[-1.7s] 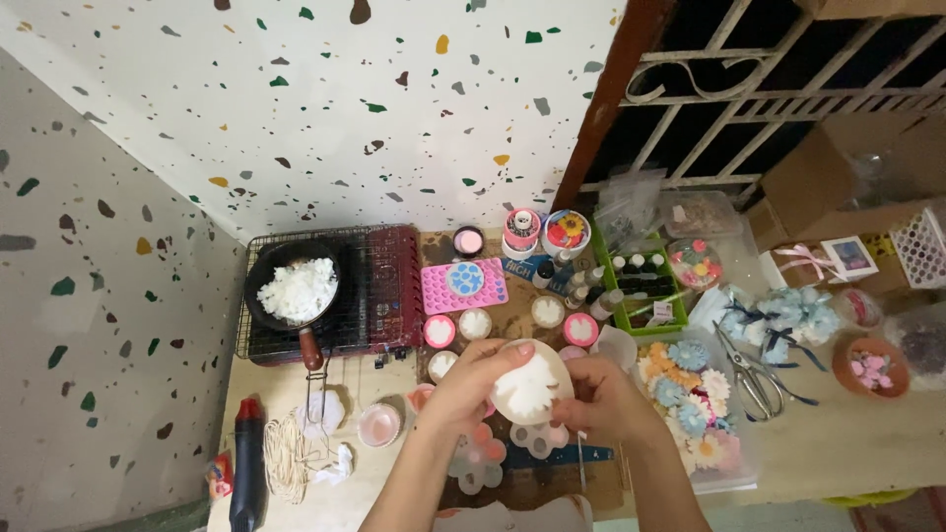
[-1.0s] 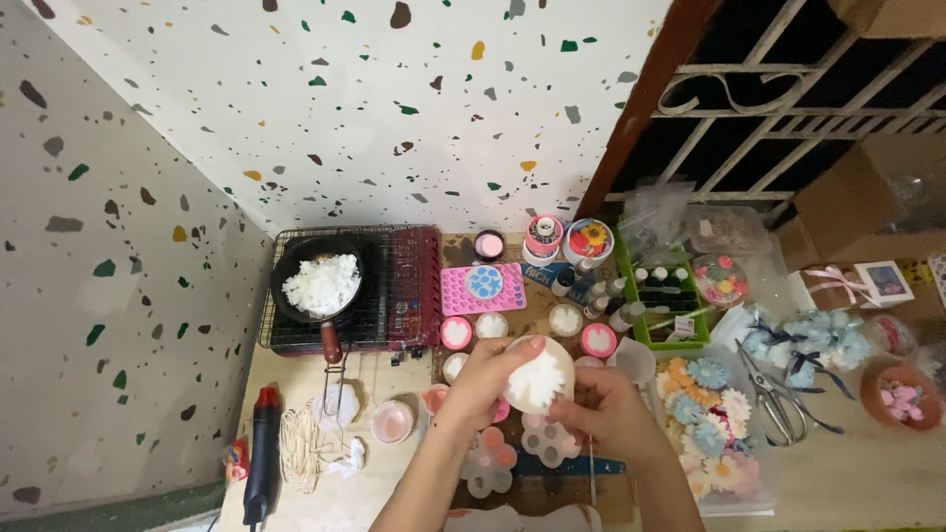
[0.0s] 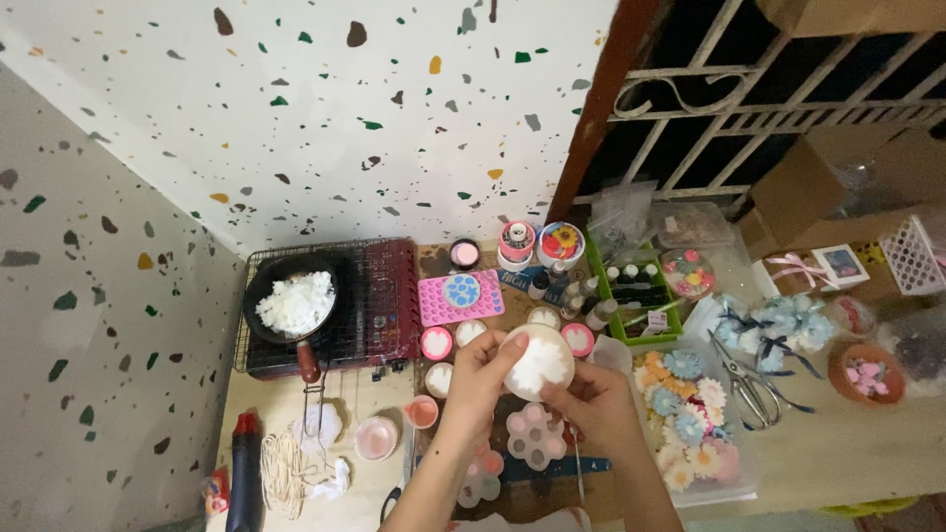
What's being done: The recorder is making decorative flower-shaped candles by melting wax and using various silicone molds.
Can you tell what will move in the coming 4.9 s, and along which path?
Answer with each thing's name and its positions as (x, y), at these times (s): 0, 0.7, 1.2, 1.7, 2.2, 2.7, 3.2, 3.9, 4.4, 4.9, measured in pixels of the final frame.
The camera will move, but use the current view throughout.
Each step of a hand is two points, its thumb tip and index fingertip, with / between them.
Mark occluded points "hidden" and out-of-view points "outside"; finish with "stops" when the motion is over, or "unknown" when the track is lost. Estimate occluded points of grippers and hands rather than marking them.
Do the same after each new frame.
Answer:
round beige silicone mold: (538, 362) (537, 369) (548, 367) (539, 391) (545, 359) (545, 367) (541, 374) (566, 375) (567, 379) (558, 372)
white wax daisy: (538, 365) (535, 373) (545, 377) (536, 401) (547, 368) (548, 378) (547, 381) (582, 382) (667, 379) (706, 395)
left hand: (519, 338)/(525, 349) (527, 338)/(544, 346) (519, 356)/(527, 350) (507, 365)/(532, 363) (531, 359)/(533, 351) (522, 359)/(532, 356) (508, 364)/(517, 361) (544, 373)/(547, 365) stops
right hand: (546, 389)/(545, 377) (551, 400)/(550, 391) (577, 366)/(566, 354) (588, 373)/(548, 368) (531, 383)/(565, 340) (525, 393)/(562, 344) (524, 390)/(564, 352) (557, 393)/(601, 355) (676, 382)/(657, 357) (711, 405)/(715, 407)

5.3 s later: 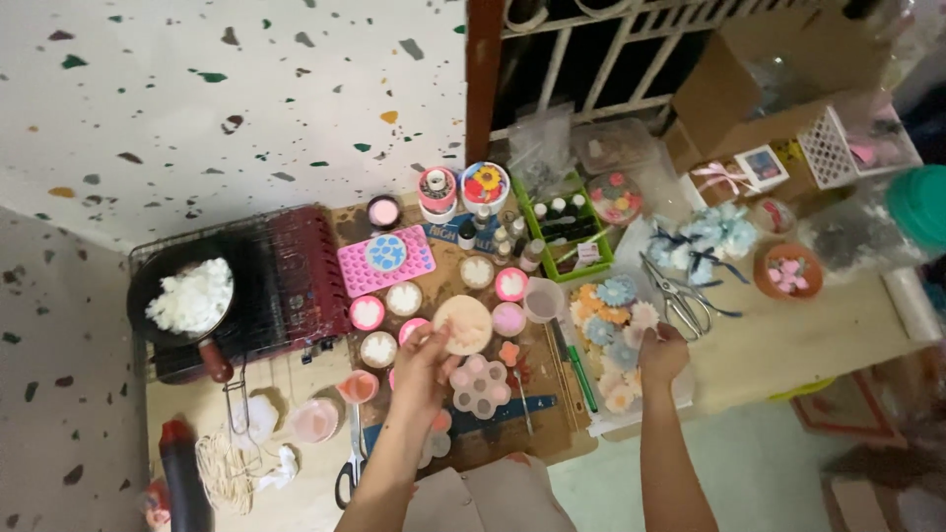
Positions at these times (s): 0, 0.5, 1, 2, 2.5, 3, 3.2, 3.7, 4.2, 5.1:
round beige silicone mold: (463, 325) (549, 366) (559, 366) (552, 356) (467, 306) (452, 295) (448, 291) stops
round beige silicone mold: (476, 272) (476, 272) (476, 272) (476, 272) (476, 272) (476, 272) (476, 272) (476, 272) (479, 271) (457, 345)
white wax daisy: (476, 272) (476, 272) (476, 272) (476, 272) (476, 272) (476, 272) (476, 272) (476, 272) (476, 270) (453, 341)
left hand: (445, 331)/(442, 327) (530, 359)/(532, 354) (544, 360)/(544, 356) (544, 354)/(536, 359) (460, 314)/(456, 313) (445, 294)/(438, 286) (446, 296)/(442, 301) (443, 296)/(438, 309) (423, 380)/(433, 390) (462, 349)/(463, 328)
right hand: (640, 329)/(645, 326) (579, 360)/(563, 354) (586, 355)/(567, 352) (557, 364)/(545, 355) (553, 369)/(555, 364) (565, 387)/(562, 378) (557, 384)/(557, 378) (537, 373)/(543, 377) (474, 280)/(480, 248) (486, 347)/(487, 327)

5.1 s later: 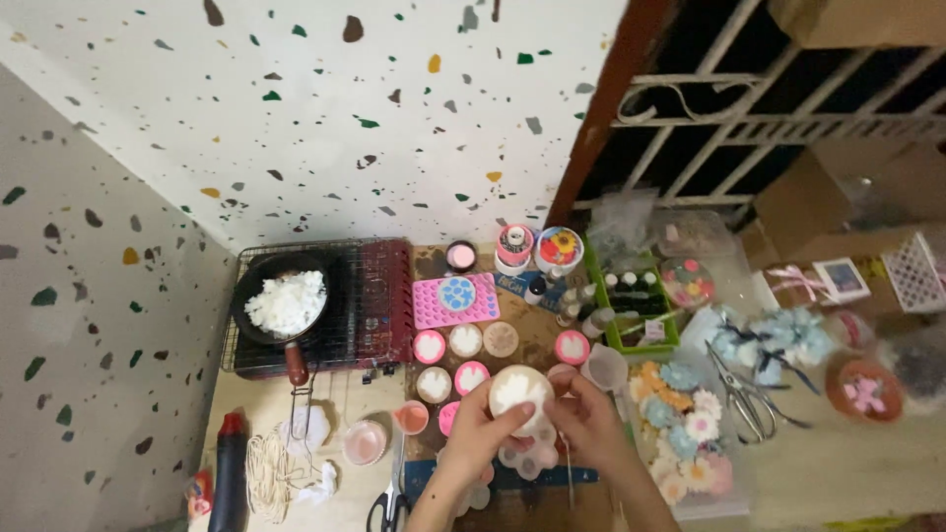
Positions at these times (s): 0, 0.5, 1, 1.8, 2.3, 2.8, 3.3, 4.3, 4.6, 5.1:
round beige silicone mold: (520, 399) (541, 438) (550, 447) (557, 462) (568, 426) (560, 442) (542, 441) (552, 432) (550, 429) (537, 435)
white wax daisy: (517, 395) (541, 438) (549, 449) (555, 463) (566, 426) (558, 442) (541, 444) (549, 433) (548, 431) (534, 436)
left hand: (527, 404)/(527, 383) (549, 446)/(560, 421) (562, 440)/(565, 420) (558, 421)/(558, 434) (550, 397)/(567, 409) (550, 400)/(561, 409) (544, 407)/(551, 417) (545, 402)/(556, 414) (542, 402)/(551, 407) (526, 396)/(546, 401)
right hand: (547, 407)/(549, 388) (578, 442)/(558, 428) (571, 473)/(580, 464) (580, 486)/(575, 476) (592, 456)/(580, 444) (572, 477)/(565, 453) (567, 451)/(566, 453) (560, 464)/(556, 450) (551, 463)/(549, 453) (547, 476)/(542, 464)

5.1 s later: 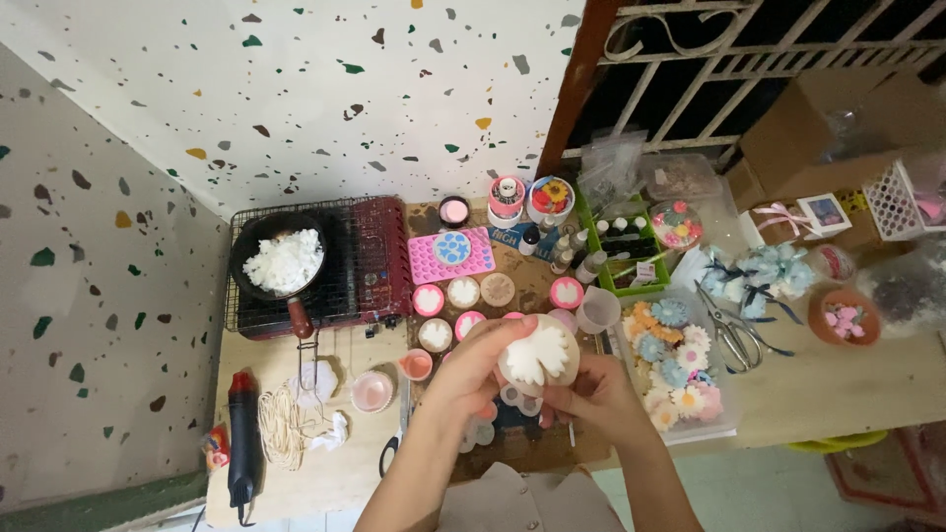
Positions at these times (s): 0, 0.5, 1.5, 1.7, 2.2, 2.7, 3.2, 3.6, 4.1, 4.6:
round beige silicone mold: (538, 355) (551, 343) (553, 341) (551, 341) (556, 335) (527, 330) (538, 336) (551, 343) (553, 346) (535, 271)
white wax daisy: (535, 356) (546, 355) (554, 350) (555, 353) (614, 329) (628, 321) (676, 359) (648, 348) hidden hidden
left hand: (526, 318)/(545, 324) (520, 325)/(533, 326) (526, 324)/(533, 324) (519, 319)/(531, 321) (524, 323)/(525, 324) (501, 320)/(498, 324) (514, 320)/(514, 327) (525, 326)/(531, 329) (524, 330)/(528, 334) (470, 360)/(471, 352)
right hand: (548, 392)/(543, 384) (580, 349)/(566, 326) (523, 366)/(569, 315) (527, 367)/(576, 320) (594, 346)/(629, 312) (657, 328)/(625, 304) (676, 362)/(666, 359) (645, 353)/(658, 353) (601, 345)/(595, 343) (547, 272)/(549, 259)

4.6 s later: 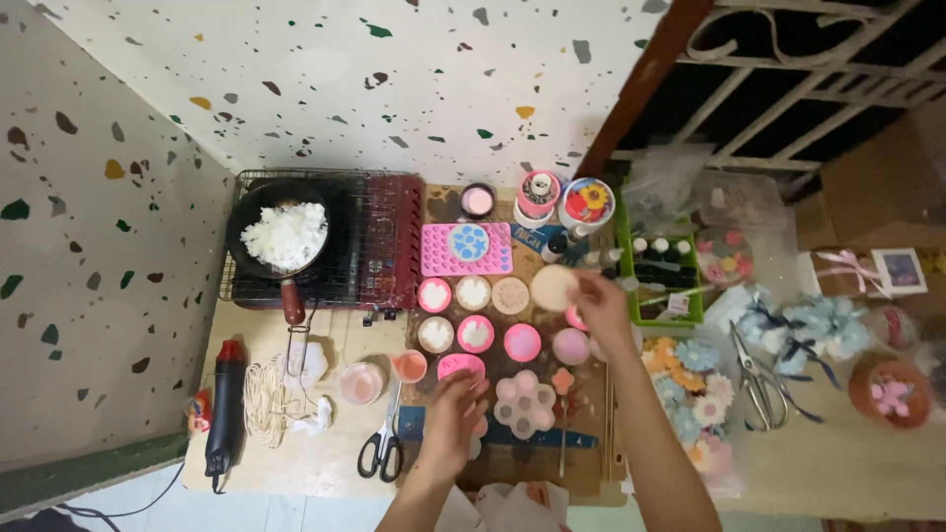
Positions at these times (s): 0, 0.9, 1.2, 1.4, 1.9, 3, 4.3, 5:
round pink silicone mold: (575, 316) hidden hidden hidden (520, 363) (548, 439) (536, 454) (542, 406)
white wax flower: hidden hidden hidden hidden hidden (549, 432) (535, 449) (540, 400)
left hand: (466, 381)/(469, 370) (410, 392)/(419, 383) (410, 397)/(419, 388) (413, 399)/(422, 388) (523, 387)/(513, 351) (539, 451)/(568, 426) (546, 438)/(548, 438) (533, 385)/(557, 395)
right hand: (567, 293)/(572, 278) (571, 310)/(572, 310) (573, 306)/(578, 305) (568, 313)/(586, 295) (519, 358)/(546, 349) (597, 456)/(576, 430) (554, 483)/(555, 461) (562, 447)/(557, 423)

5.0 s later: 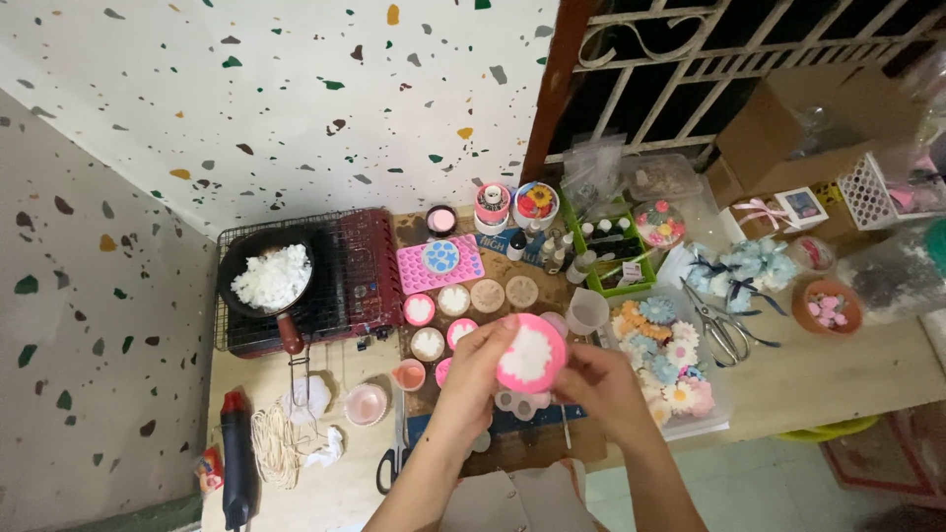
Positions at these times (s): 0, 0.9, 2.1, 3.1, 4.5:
round pink silicone mold: (528, 353) (537, 360) (523, 367) (518, 372) (527, 345)
white wax flower: (526, 355) (537, 361) (525, 371) (517, 375) (535, 357)
left hand: (513, 326)/(536, 334) (526, 333)/(538, 342) (529, 345)/(527, 348) (521, 341)/(528, 335) (515, 351)/(520, 342)
right hand: (551, 381)/(544, 367) (546, 387)/(545, 374) (534, 399)/(534, 372) (523, 408)/(524, 394) (512, 381)/(547, 329)

